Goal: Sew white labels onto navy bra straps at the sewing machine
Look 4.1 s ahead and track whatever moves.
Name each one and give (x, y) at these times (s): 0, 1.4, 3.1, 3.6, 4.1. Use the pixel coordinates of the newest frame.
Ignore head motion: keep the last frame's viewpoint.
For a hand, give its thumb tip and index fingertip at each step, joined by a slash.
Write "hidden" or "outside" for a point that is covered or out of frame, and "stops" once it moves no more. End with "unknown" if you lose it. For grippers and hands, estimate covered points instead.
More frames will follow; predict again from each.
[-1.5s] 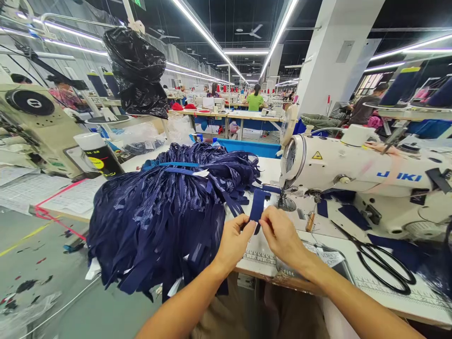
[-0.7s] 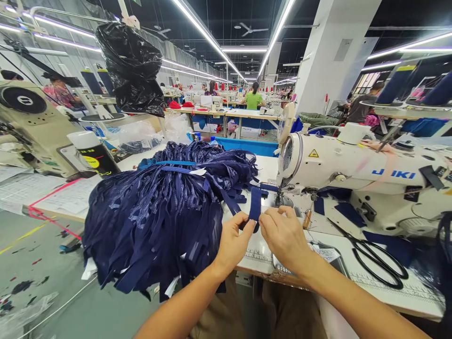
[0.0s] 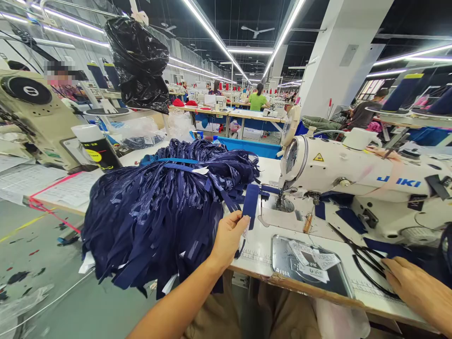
black scissors: (360, 254) (286, 233) (296, 231) (331, 242) (366, 254)
navy bra strap: (250, 205) (252, 204) (254, 206) (257, 214) (251, 205)
left hand: (252, 219)/(251, 221) (255, 219)/(255, 222) (259, 223)/(255, 222) (249, 228)/(253, 229) (253, 212)/(253, 221)
right hand: (385, 267)/(386, 275) (288, 239)/(294, 235) (295, 236)/(300, 231) unknown

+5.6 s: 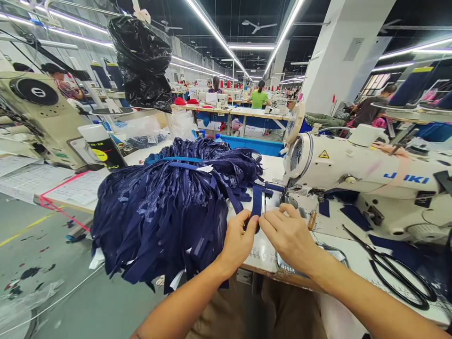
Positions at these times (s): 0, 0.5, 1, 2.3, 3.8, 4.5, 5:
navy bra strap: (256, 203) (252, 205) (264, 230) (244, 230) (301, 203) (289, 213) (287, 211)
left hand: (258, 217)/(253, 230) (255, 213)/(251, 225) (243, 224)/(252, 229) (298, 269)/(301, 266) (286, 210)/(291, 212) (272, 216)/(272, 220) (276, 210)/(280, 214)
right hand: (269, 221)/(266, 232) (269, 216)/(266, 222) (269, 238)/(270, 248) (234, 198)/(235, 197) (309, 212)/(307, 211) (303, 208)/(306, 211) (301, 211)/(301, 210)

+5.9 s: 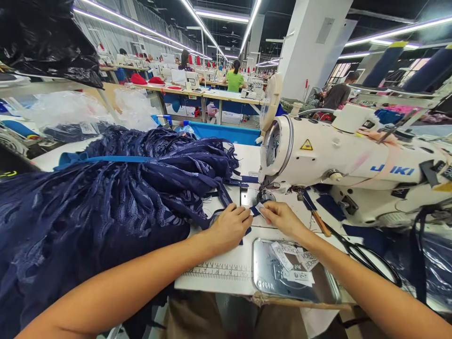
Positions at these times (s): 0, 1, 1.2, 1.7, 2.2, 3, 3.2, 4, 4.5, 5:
navy bra strap: (255, 211) (253, 210) (254, 210) (254, 210) (254, 210) (263, 206) (263, 205) (259, 216) (260, 210) (257, 209)
small grey metal blade: (260, 207) (255, 206) (254, 207) (255, 208) (258, 211) (279, 207) (281, 214) stops
wooden-handled awl: (320, 222) (320, 222) (320, 222) (320, 222) (320, 222) (320, 222) (310, 199) hidden hidden hidden
left hand: (246, 226)/(250, 221) (245, 228)/(251, 221) (245, 229)/(251, 220) (245, 229)/(252, 220) (244, 229)/(252, 219) (245, 223)/(251, 221) (246, 216)/(248, 221) (253, 221)/(251, 225) (252, 223)/(253, 224) (250, 224)/(253, 228)
right hand: (261, 209)/(268, 218) (258, 209)/(253, 205) (258, 210)/(252, 206) (260, 211)/(252, 208) (261, 213)/(254, 210) (280, 209)/(276, 203) (305, 206)/(304, 202) (305, 240)/(286, 223) (278, 234)/(259, 219) (277, 234)/(256, 219)

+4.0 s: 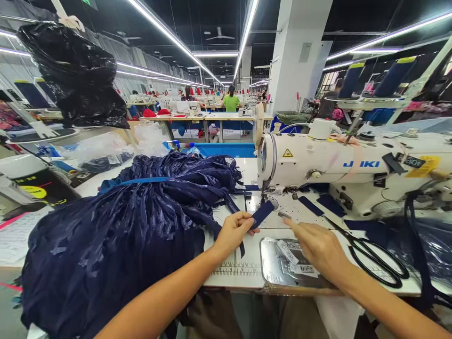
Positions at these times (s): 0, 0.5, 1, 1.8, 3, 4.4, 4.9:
navy bra strap: (261, 215) (261, 209) (258, 208) (255, 211) (256, 192) (279, 214) (277, 213)
left hand: (256, 219)/(255, 223) (254, 219)/(257, 221) (253, 220)/(257, 224) (254, 220)/(256, 226) (250, 209)/(250, 217) (267, 219)/(265, 220) (261, 223)/(265, 225)
right hand: (303, 231)/(285, 218) (278, 227)/(261, 216) (276, 227)/(259, 216) (269, 226)/(255, 217) (325, 324)/outside unknown

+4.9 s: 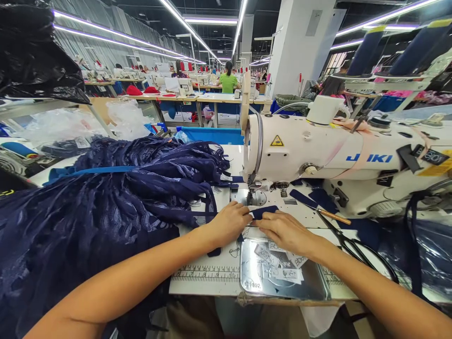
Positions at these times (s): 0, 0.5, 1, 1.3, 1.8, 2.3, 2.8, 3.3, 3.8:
navy bra strap: (263, 212) (254, 212) (248, 211) (251, 209) (252, 209) (254, 208) (250, 201) stops
white label: hidden (273, 217) (245, 209) (247, 209) (250, 211) (248, 206) (246, 202) stops
left hand: (244, 223)/(248, 224) (244, 221)/(247, 221) (233, 221)/(233, 218) (240, 219)/(239, 216) (243, 221)/(250, 217) (242, 220)/(252, 210) (240, 209)/(247, 204) (240, 206)/(247, 202) (239, 205)/(247, 201)
right hand: (260, 227)/(255, 229) (260, 218)/(255, 224) (264, 218)/(255, 220) (264, 218)/(255, 219) (263, 217)/(253, 216) (262, 218)/(254, 217) (261, 209)/(252, 208) (261, 207)/(252, 205) (261, 207)/(251, 205)

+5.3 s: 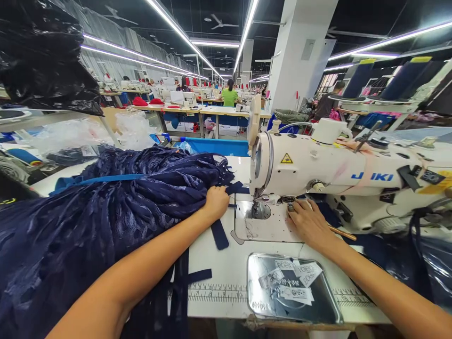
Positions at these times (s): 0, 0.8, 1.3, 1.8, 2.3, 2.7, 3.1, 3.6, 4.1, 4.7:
black scissors: (355, 260) (355, 260) (355, 260) (355, 260) (355, 260) (355, 260) (347, 255) (338, 283) (287, 313) (326, 312)
navy bra strap: (237, 189) (234, 209) (229, 213) (225, 226) (224, 237) (243, 238) (252, 229) (251, 234) (249, 234) (240, 269)
white label: hidden (221, 216) (216, 219) (225, 261) (225, 277) (231, 284) (248, 258) (249, 263) (242, 268) hidden
left hand: (227, 198)/(225, 202) (230, 229)/(229, 227) (228, 234)/(224, 233) (224, 252)/(219, 248) (218, 263)/(213, 266) (233, 265)/(222, 266) (248, 252)/(237, 251) (249, 262)/(234, 261) (243, 268)/(231, 264) (227, 273)/(227, 266)
right hand: (288, 215)/(287, 215) (266, 221)/(275, 228) (265, 236)/(276, 241) (234, 231)/(243, 245) (227, 242)/(241, 252) (246, 252)/(251, 264) (367, 269)/(364, 268) (337, 308)/(344, 308) (289, 331)/outside (318, 331)/(332, 327)

